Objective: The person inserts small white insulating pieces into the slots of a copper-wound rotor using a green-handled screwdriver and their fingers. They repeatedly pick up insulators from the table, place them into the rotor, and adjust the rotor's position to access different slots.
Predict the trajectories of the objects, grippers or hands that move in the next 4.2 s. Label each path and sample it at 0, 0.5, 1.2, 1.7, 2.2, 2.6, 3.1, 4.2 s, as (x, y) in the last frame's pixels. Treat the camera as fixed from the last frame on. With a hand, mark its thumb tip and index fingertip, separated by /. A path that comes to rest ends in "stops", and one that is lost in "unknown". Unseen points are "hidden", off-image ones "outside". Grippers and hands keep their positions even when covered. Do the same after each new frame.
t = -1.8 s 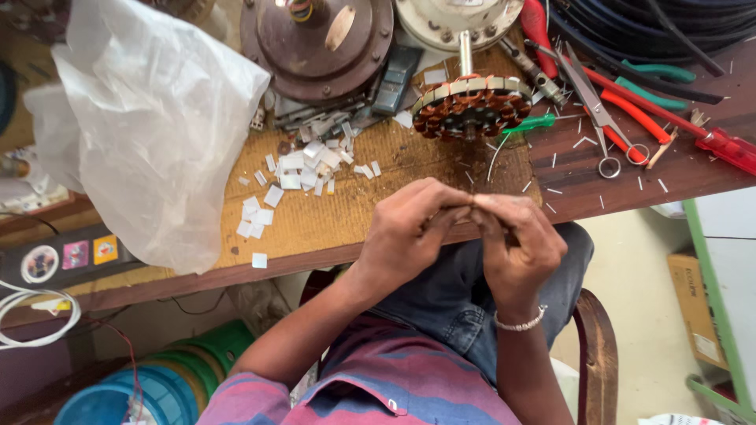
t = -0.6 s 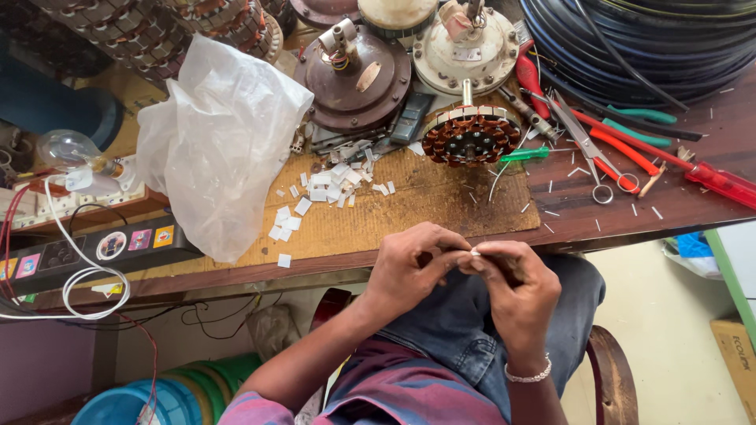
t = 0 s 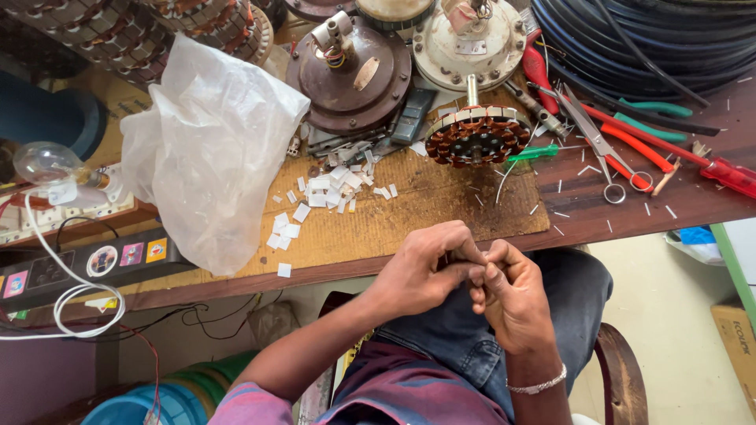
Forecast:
copper-wound rotor with steel shaft: (476, 135) (476, 135) (439, 133) (432, 130) (450, 128) (450, 129) (450, 128) (439, 124)
small white insulating piece: (484, 269) (536, 139) (502, 125) (485, 125) (491, 128) (496, 132) (496, 134) (485, 125)
left hand: (482, 272)/(476, 264) (497, 158)/(488, 91) (492, 137)/(492, 109) (484, 135)/(488, 85) (494, 142)/(498, 114) (501, 143)/(502, 113) (500, 144)/(501, 114) (494, 137)/(494, 108)
right hand: (492, 267)/(489, 264) (544, 137)/(553, 129) (505, 123)/(516, 119) (496, 125)/(494, 121) (508, 132)/(502, 132) (501, 130)/(498, 129) (502, 132)/(498, 133) (500, 132)/(488, 127)

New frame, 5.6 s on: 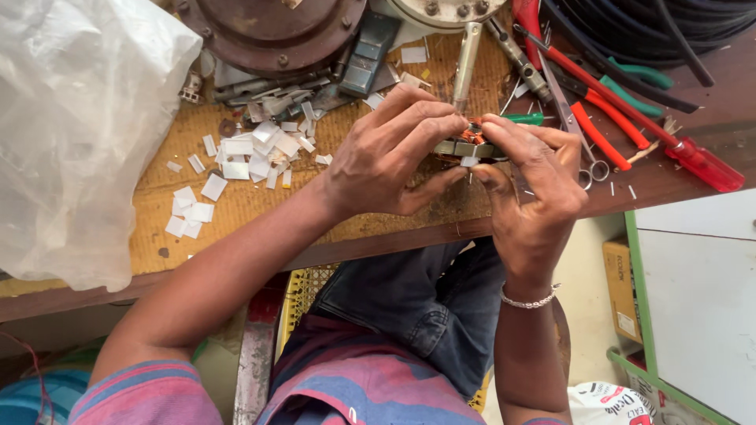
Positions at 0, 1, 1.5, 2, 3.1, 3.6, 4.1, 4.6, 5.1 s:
copper-wound rotor with steel shaft: (458, 144) (461, 149) (481, 134) (491, 115) (486, 96) (483, 109) (484, 113) (496, 131) (486, 132)
small white insulating piece: (469, 161) (480, 159) (504, 138) (518, 116) (505, 96) (496, 118) (500, 126) (513, 161) (525, 192)
left hand: (465, 174)/(462, 120) (470, 164)/(463, 130) (482, 163)/(503, 113) (498, 139)/(515, 92) (497, 124)/(498, 69) (480, 132)/(501, 85) (481, 140)/(481, 73) (511, 191)/(535, 154) (502, 143)/(486, 70)
right hand: (461, 168)/(489, 126) (467, 163)/(489, 135) (494, 152)/(514, 121) (505, 134)/(535, 86) (497, 115)/(529, 69) (499, 127)/(529, 81) (539, 153)/(537, 146) (524, 177)/(512, 165) (536, 193)/(528, 184)

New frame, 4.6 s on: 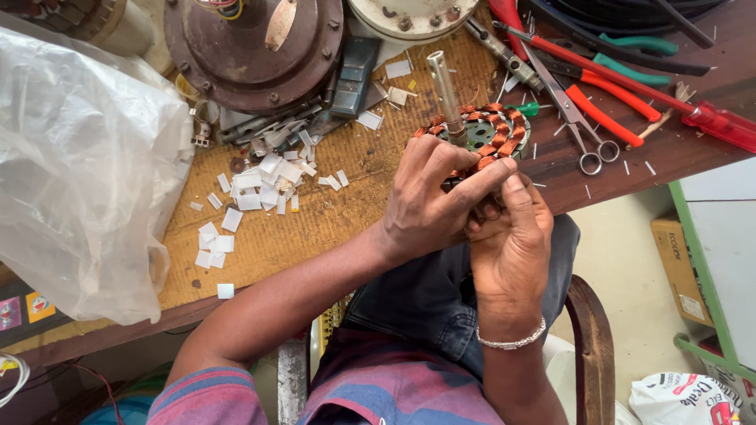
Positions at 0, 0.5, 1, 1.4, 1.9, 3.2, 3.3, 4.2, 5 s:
copper-wound rotor with steel shaft: (472, 142) (459, 146) (444, 111) (441, 110) (427, 111) (425, 110) (424, 108) (426, 148) (439, 151)
small white insulating piece: (496, 168) (514, 198) (527, 178) (493, 100) (462, 102) (444, 113) (443, 112) (454, 161) (453, 159)
left hand: (501, 198)/(510, 162) (483, 151)/(441, 90) (454, 118)/(415, 54) (456, 125)/(442, 71) (441, 120)/(446, 77) (452, 116)/(452, 77) (452, 116)/(451, 75) (460, 180)/(443, 105) (454, 161)/(431, 130)
right hand: (515, 180)/(502, 169) (524, 197)/(517, 188) (529, 188)/(548, 151) (495, 94)/(512, 93) (479, 96)/(476, 97) (458, 111)/(452, 113) (455, 114)/(448, 113) (440, 172)/(467, 120) (445, 163)/(457, 128)

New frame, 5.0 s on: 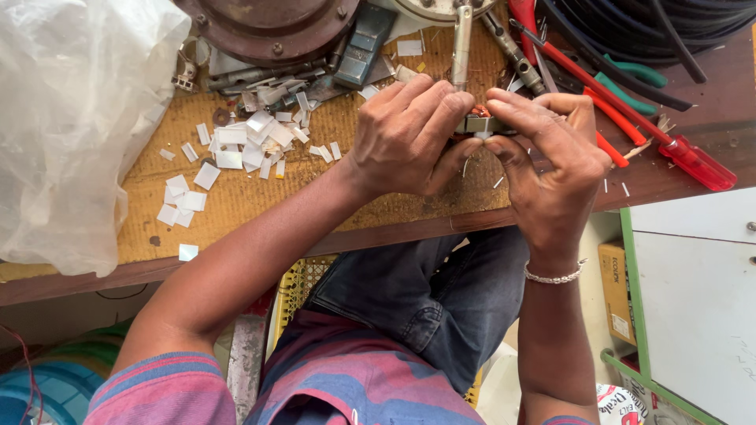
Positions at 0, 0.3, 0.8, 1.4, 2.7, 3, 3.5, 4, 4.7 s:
copper-wound rotor with steel shaft: (470, 124) (467, 127) (469, 125) (478, 89) (471, 124) (471, 126) (479, 85) (485, 68) (495, 92)
small white insulating piece: (483, 135) (489, 140) (490, 140) (512, 87) (492, 148) (494, 153) (492, 96) (497, 80) (505, 133)
left hand: (483, 137)/(466, 101) (488, 143)/(465, 109) (490, 145)/(466, 114) (479, 124)/(485, 45) (413, 129)/(481, 43) (409, 133)/(478, 50) (477, 105)/(496, 40) (483, 95)/(509, 39) (487, 130)/(513, 77)
right hand: (474, 138)/(495, 103) (487, 148)/(509, 94) (477, 145)/(498, 105) (500, 98)/(518, 49) (483, 150)/(506, 119) (487, 156)/(510, 124) (493, 108)/(515, 69) (500, 91)/(517, 50) (520, 129)/(512, 128)

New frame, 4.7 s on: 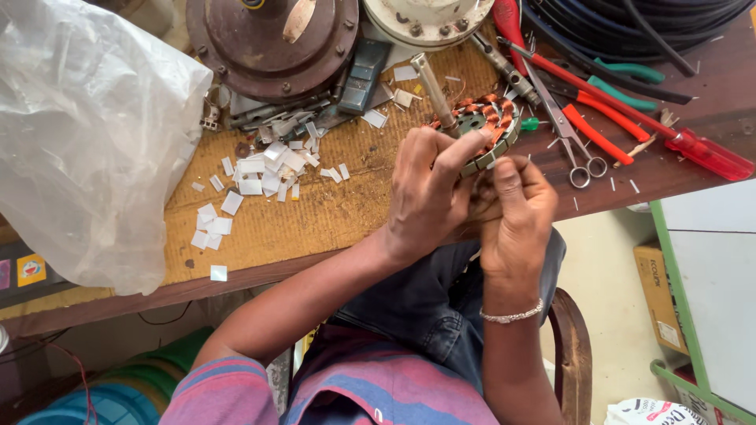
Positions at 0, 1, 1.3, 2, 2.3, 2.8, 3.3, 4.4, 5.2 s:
copper-wound rotor with steel shaft: (472, 135) (460, 134) (439, 117) (438, 114) (449, 134) (451, 126) (453, 133) (449, 130) (448, 126)
small white insulating piece: (493, 165) (520, 223) (537, 207) (547, 157) (475, 162) (469, 157) (500, 127) (474, 139) (468, 130)
left hand: (472, 166)/(483, 124) (437, 125)/(470, 123) (407, 114)/(476, 62) (420, 124)/(396, 41) (432, 157)/(470, 105) (452, 143)/(474, 60) (461, 142)/(475, 101) (462, 144)/(470, 106) (460, 142)/(468, 103)
right hand: (506, 161)/(500, 160) (532, 234)/(548, 219) (538, 224)/(548, 205) (545, 152)/(565, 145) (475, 159)/(486, 156) (470, 160)/(478, 160) (502, 127)/(517, 120) (484, 138)/(490, 133) (474, 142)/(473, 137)

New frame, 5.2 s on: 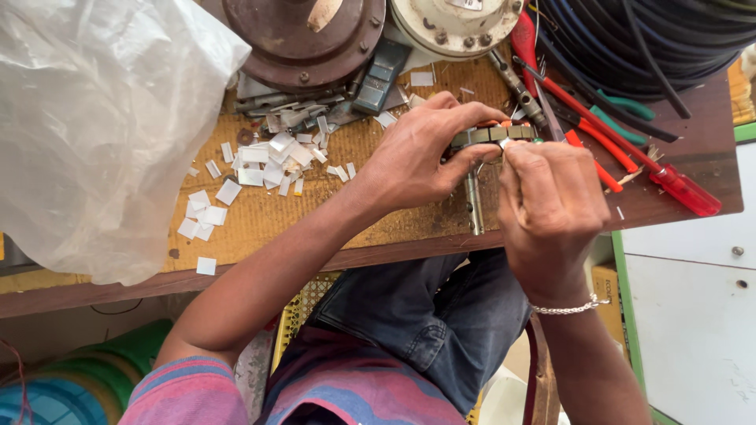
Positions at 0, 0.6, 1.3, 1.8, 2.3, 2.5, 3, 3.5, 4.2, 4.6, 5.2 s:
copper-wound rotor with steel shaft: (478, 138) (471, 134) (469, 135) (473, 145) (476, 155) (483, 155) (485, 158) (487, 163) (488, 168) stops
small white insulating piece: (506, 144) (497, 137) (492, 141) (493, 153) (494, 165) (489, 166) (494, 167) (495, 175) (497, 178) (492, 180) (500, 179)
left hand: (489, 155)/(500, 119) (483, 153)/(493, 111) (476, 159)/(493, 119) (472, 166)/(495, 127) (495, 186)/(482, 125) (492, 175)/(481, 131) (497, 176)/(487, 132) (495, 182)/(494, 132) (493, 184)/(495, 136) (486, 186)/(497, 141) (490, 190)/(506, 140)
right hand: (508, 156)/(512, 151) (505, 148)/(502, 131) (503, 151)/(495, 141) (490, 154)/(498, 145) (487, 174)/(510, 137) (485, 173)/(509, 138) (488, 171)/(510, 141) (485, 181)/(512, 145) (490, 175)/(511, 151) (484, 178)/(508, 156) (493, 173)/(515, 156)

